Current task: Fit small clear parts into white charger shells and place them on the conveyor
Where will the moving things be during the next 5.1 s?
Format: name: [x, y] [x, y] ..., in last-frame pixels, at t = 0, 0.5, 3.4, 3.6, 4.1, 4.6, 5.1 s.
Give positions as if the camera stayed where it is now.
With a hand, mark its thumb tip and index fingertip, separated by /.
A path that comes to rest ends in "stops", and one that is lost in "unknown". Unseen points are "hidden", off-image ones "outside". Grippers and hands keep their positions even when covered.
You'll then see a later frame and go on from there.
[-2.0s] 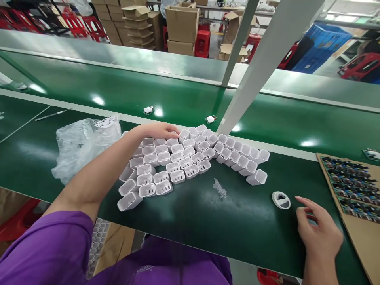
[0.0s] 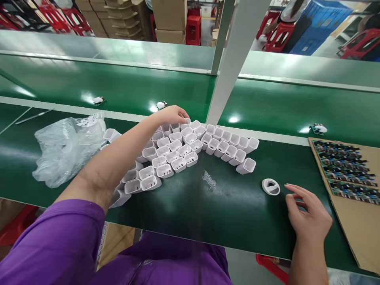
white charger shell: [246, 166] [246, 166] [246, 183] [225, 206] [183, 209] [186, 204] [179, 200]
left hand: [186, 124]/[189, 120] [194, 128]/[196, 124] outside [200, 242]/[207, 224] [191, 222]/[182, 202] [194, 215]/[186, 194] [182, 203]/[184, 189]
right hand: [291, 192]/[283, 185] [290, 193]/[282, 185] [244, 194]/[247, 176] [227, 226]/[233, 205] [213, 207]/[212, 196] [217, 193]/[214, 186] [217, 192]/[214, 190]

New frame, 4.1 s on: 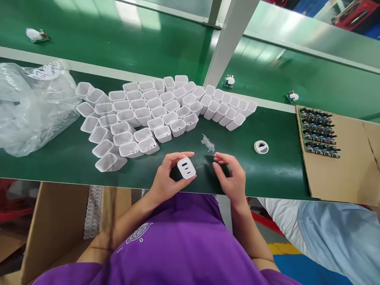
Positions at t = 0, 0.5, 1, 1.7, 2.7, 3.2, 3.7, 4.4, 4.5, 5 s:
white charger shell: [186, 168] [187, 165] [181, 160] [186, 162] [189, 170] [193, 174] [194, 176] [195, 162] stops
small clear plastic part: hidden hidden hidden [213, 153] [205, 158] [204, 157] [203, 157] [210, 160] stops
left hand: [195, 176]/[186, 160] [198, 171]/[188, 154] [188, 159]/[186, 149] [196, 168]/[189, 151] [196, 176]/[202, 158] [207, 184]/[205, 157] [208, 185]/[206, 155] [202, 171]/[192, 157] [202, 173]/[191, 157] [203, 175]/[192, 159]
right hand: [214, 164]/[213, 154] [217, 154]/[213, 148] [217, 153]/[213, 151] [215, 154]/[213, 154] [207, 159]/[205, 161] [206, 159]/[205, 160] [207, 159]/[205, 160] [212, 163]/[211, 164] stops

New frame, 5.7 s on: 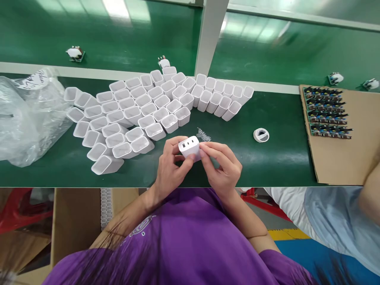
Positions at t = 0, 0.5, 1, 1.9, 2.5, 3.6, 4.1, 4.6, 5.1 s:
white charger shell: [190, 148] [185, 157] [184, 160] [184, 159] [186, 158] [189, 166] [191, 170] [182, 162] [191, 157]
white plastic ring tool: [261, 135] [261, 135] [261, 135] [261, 135] [262, 139] [211, 165] [209, 167] [236, 144] [240, 150]
small clear plastic part: [199, 146] [193, 152] [192, 155] [190, 159] hidden hidden hidden hidden hidden
left hand: [193, 155]/[187, 141] [189, 154]/[190, 144] [190, 156]/[189, 147] [192, 161]/[189, 152] [191, 147]/[188, 146] [195, 168]/[191, 155] [196, 169]/[196, 160] [187, 154]/[188, 147] [192, 146]/[196, 137]
right hand: [203, 151]/[197, 149] [194, 156]/[192, 150] [192, 159]/[191, 154] [192, 164]/[189, 161] [253, 139]/[265, 134] [208, 161]/[208, 156] [204, 161]/[201, 157] [235, 142]/[232, 133] [231, 150]/[229, 138]

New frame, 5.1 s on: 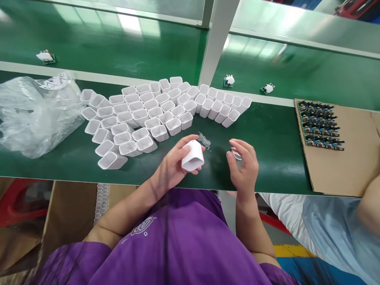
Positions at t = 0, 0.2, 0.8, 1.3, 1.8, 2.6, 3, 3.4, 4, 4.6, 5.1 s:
white charger shell: [192, 156] [198, 159] [250, 117] [233, 71] outside stops
white charger shell: [231, 118] [231, 118] [231, 118] [231, 118] [231, 116] [180, 151] [182, 154] [185, 157] stops
small clear plastic part: hidden hidden hidden hidden hidden hidden [210, 150] [197, 151] [191, 153] stops
left hand: [194, 145]/[197, 139] [196, 144]/[202, 148] [191, 140]/[199, 143] [195, 145]/[198, 148] [200, 149]/[202, 154] [187, 151]/[183, 138] [192, 155]/[186, 146] [194, 162]/[191, 150] [192, 159]/[189, 149] [190, 163]/[189, 150] [190, 162]/[187, 148]
right hand: [229, 153]/[228, 142] [200, 169]/[206, 147] [231, 131]/[242, 111] [232, 83]/[233, 69] [233, 117]/[234, 120] [215, 151]/[209, 150] [211, 150]/[208, 154] [200, 150]/[197, 151] [194, 153]/[193, 155] [194, 158]/[191, 159] [193, 163]/[185, 160]

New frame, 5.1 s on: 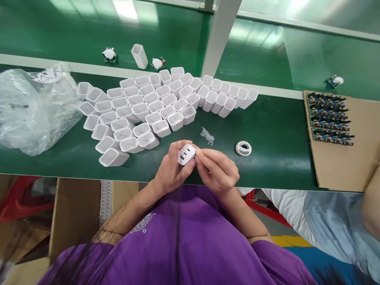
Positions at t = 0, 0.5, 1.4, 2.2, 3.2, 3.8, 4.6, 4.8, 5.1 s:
white charger shell: [187, 155] [185, 158] [181, 160] [193, 152] [195, 143] [238, 66] [110, 49] stops
white charger shell: [227, 108] [227, 108] [227, 108] [227, 108] [227, 108] [227, 108] [201, 147] [190, 146] [191, 149]
small clear plastic part: [195, 150] [192, 151] [188, 154] hidden hidden hidden hidden hidden hidden
left hand: [194, 159]/[191, 145] [188, 154]/[192, 143] [189, 155]/[188, 149] [189, 137]/[200, 151] [191, 138]/[202, 151] [192, 138]/[202, 152] [202, 156]/[197, 137] [193, 151]/[189, 139] [192, 150]/[184, 141]
right hand: [198, 159]/[189, 157] [195, 154]/[191, 149] [191, 155]/[190, 155] [188, 158]/[191, 141] [193, 153]/[195, 131] [238, 70]/[240, 56] [211, 143]/[211, 147] [216, 143]/[212, 146] [213, 146]/[210, 147]

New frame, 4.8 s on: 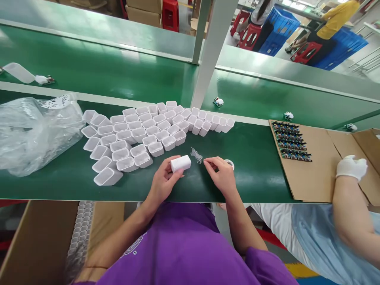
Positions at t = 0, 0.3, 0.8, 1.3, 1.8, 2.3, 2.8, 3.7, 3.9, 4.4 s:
white charger shell: [181, 164] [182, 167] [181, 169] [182, 171] [183, 173] [180, 169] [181, 176] [176, 177] [178, 179] [179, 177]
small clear plastic part: hidden hidden [201, 159] [190, 163] [188, 166] [187, 169] [186, 169] stops
left hand: [184, 168]/[180, 158] [183, 168]/[176, 160] [182, 168]/[176, 161] [183, 169]/[181, 162] [189, 175]/[182, 163] [189, 177]/[182, 160] [182, 170]/[185, 165] [183, 173]/[182, 169] [182, 172]/[184, 169] [179, 168]/[183, 165]
right hand: [204, 162]/[201, 164] [202, 164]/[199, 165] [202, 159]/[201, 163] [191, 163]/[190, 166] [191, 166]/[188, 168] [190, 172]/[185, 165] [187, 171]/[185, 168] [184, 174]/[182, 175] [183, 174]/[182, 173] [186, 175]/[184, 166]

